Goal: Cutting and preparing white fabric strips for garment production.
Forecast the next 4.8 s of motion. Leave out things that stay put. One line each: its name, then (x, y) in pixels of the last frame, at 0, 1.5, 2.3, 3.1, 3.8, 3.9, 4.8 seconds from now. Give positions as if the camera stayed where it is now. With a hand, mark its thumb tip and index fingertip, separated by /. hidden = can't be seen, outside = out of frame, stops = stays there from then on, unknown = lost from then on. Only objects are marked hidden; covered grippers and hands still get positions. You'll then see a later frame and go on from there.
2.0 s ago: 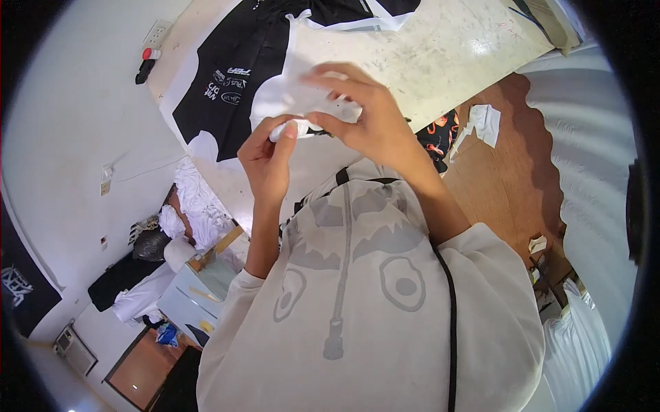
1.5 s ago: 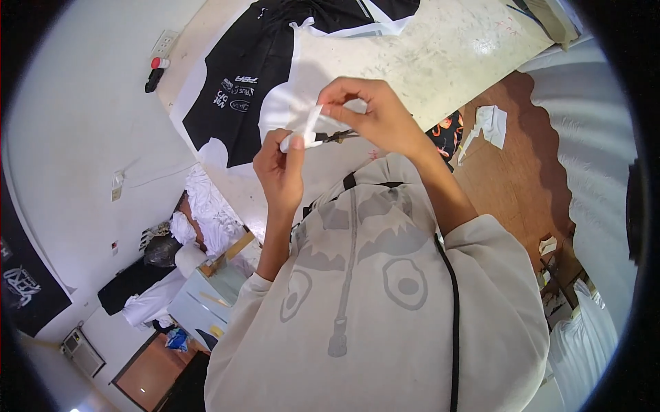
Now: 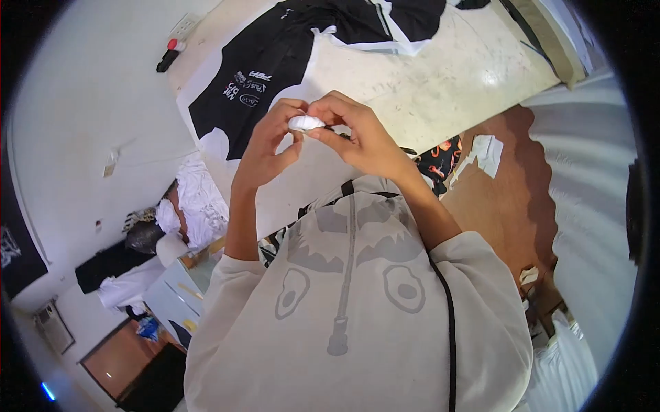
large black tailor's scissors: (332, 131) (337, 131) (341, 127) (326, 141) (336, 140) (337, 138) (349, 141)
white fabric strip: (305, 123) (317, 98) (316, 96) (297, 110) (327, 110) (327, 109) (330, 99)
left hand: (309, 141)/(308, 122) (308, 132)/(299, 127) (249, 190)/(244, 185) (296, 2)/(296, 0) (312, 78)/(310, 72) (317, 96)/(316, 91) (331, 120)/(329, 106)
right hand: (314, 136)/(309, 118) (326, 101)/(315, 96) (336, 96)/(331, 81) (314, 121)/(315, 108) (335, 125)/(332, 111) (336, 123)/(333, 108) (342, 109)/(335, 91)

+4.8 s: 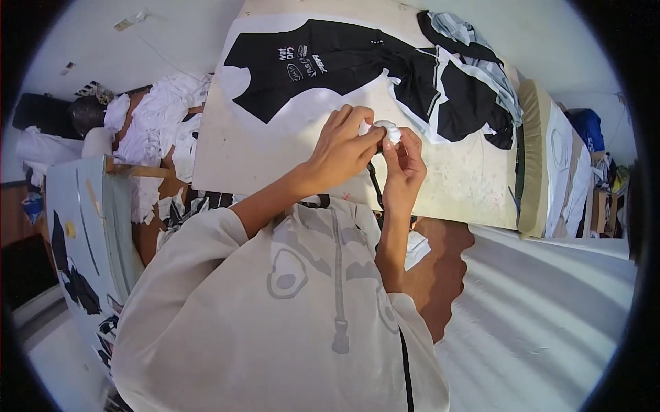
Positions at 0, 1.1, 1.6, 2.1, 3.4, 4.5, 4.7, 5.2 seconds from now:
large black tailor's scissors: (371, 167) (363, 157) (354, 160) (358, 164) (373, 176) (374, 160) (371, 164) (357, 160)
white fabric strip: (385, 130) (377, 128) (361, 135) (379, 147) (388, 144) (386, 138) (381, 139) (374, 145)
left hand: (370, 142)/(381, 133) (357, 130)/(359, 128) (420, 99)/(418, 88) (414, 122)/(410, 112) (377, 155)/(385, 145) (351, 183)/(349, 182) (373, 176)/(368, 169) (420, 133)/(405, 123)
right hand: (386, 143)/(392, 128) (379, 139)/(385, 123) (362, 148)/(367, 128) (376, 160)/(377, 143) (387, 155)/(391, 141) (388, 145)/(395, 129) (376, 151)/(382, 134) (363, 162)/(366, 151)

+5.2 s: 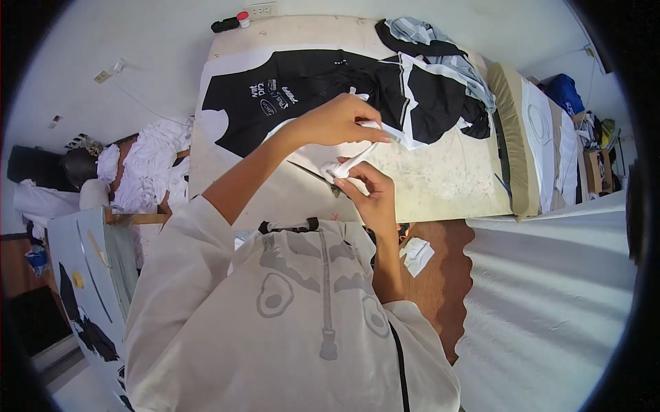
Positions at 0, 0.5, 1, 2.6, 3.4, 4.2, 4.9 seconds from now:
large black tailor's scissors: (333, 182) (341, 182) (343, 180) stops
white fabric strip: (345, 166) (353, 162) (352, 154) (346, 149) (350, 149) (356, 148) (346, 150)
left hand: (385, 146)/(370, 139) (344, 160)/(353, 157) (341, 175)/(347, 154) (342, 165)/(336, 143) (339, 161)/(337, 155) (336, 154)/(342, 149) (341, 143)/(347, 134)
right hand: (339, 183)/(341, 173) (355, 170)/(359, 150) (356, 163)/(361, 141) (351, 156)/(353, 140) (351, 156)/(356, 140) (350, 159)/(356, 140) (348, 163)/(354, 149)

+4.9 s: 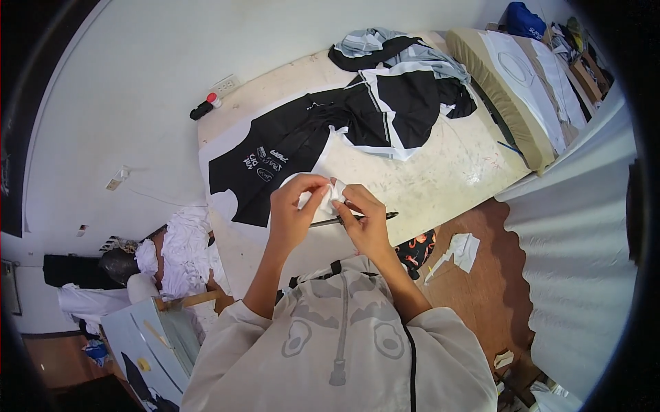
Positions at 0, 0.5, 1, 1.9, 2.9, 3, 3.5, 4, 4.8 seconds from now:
large black tailor's scissors: (339, 218) (343, 220) (347, 220) (343, 216) (345, 213) (345, 214) (350, 215) (353, 220) (331, 205)
white fabric strip: (331, 195) (337, 197) (343, 200) (342, 191) (346, 186) (347, 186) (358, 184) (355, 192) (349, 196)
left hand: (323, 190)/(325, 181) (333, 192)/(338, 173) (344, 191)/(349, 180) (338, 180)/(340, 170) (343, 172)/(344, 165) (345, 173)/(346, 164) (363, 204)/(356, 176) (370, 199)/(367, 187) (365, 196)/(354, 180)
right hand: (339, 204)/(339, 190) (342, 207)/(341, 192) (357, 196)/(344, 185) (352, 186)/(347, 179) (353, 178)/(352, 174) (356, 177)/(355, 175) (372, 155)/(371, 157) (344, 154)/(338, 154) (392, 146)/(387, 124)

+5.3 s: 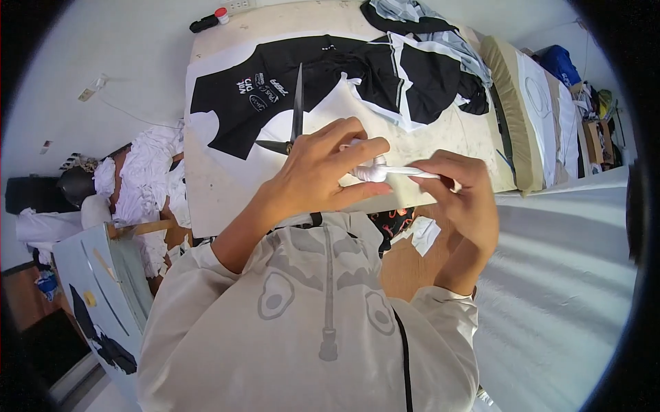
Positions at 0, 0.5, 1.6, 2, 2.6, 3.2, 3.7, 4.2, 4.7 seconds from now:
large black tailor's scissors: (299, 150) (285, 157) (298, 163) (326, 169) (327, 161) (330, 163) (327, 164) stops
white fabric strip: (375, 170) (377, 182) (369, 183) (367, 191) (380, 150) (351, 129) (340, 132) (331, 138) (342, 135)
left hand: (384, 190)/(386, 149) (381, 184)/(388, 146) (375, 204)/(379, 160) (368, 221)/(391, 176) (360, 177)/(386, 153) (348, 145)/(356, 127) (336, 147)/(349, 132) (330, 136)/(339, 121) (341, 152)/(351, 123)
right hand: (414, 181)/(412, 169) (393, 195)/(410, 132) (428, 169)/(423, 174) (383, 169)/(382, 166) (425, 103)/(423, 89) (368, 131)/(367, 122) (356, 136)/(355, 127) (345, 151)/(346, 141) (340, 157)/(345, 146)

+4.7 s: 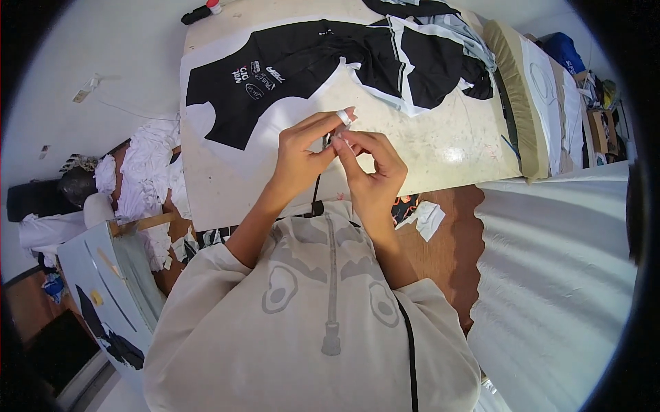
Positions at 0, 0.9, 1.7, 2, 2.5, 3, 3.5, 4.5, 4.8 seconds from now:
white fabric strip: (341, 123) (350, 123) (334, 127) (331, 127) (324, 129) (321, 134) (311, 132) (311, 129) (309, 115)
left hand: (341, 141)/(350, 110) (343, 131)/(351, 113) (324, 127)/(335, 117) (326, 127)/(335, 117) (326, 132)/(328, 121) (317, 135)/(323, 122) (315, 132)/(319, 119) (302, 133)/(301, 124) (302, 126)/(304, 118)
right hand: (340, 146)/(345, 134) (358, 126)/(360, 121) (348, 125)/(349, 120) (347, 121)/(343, 117) (341, 125)/(340, 123) (335, 121)/(328, 126) (326, 131)/(320, 132) (323, 113)/(319, 116) (326, 103)/(323, 96)

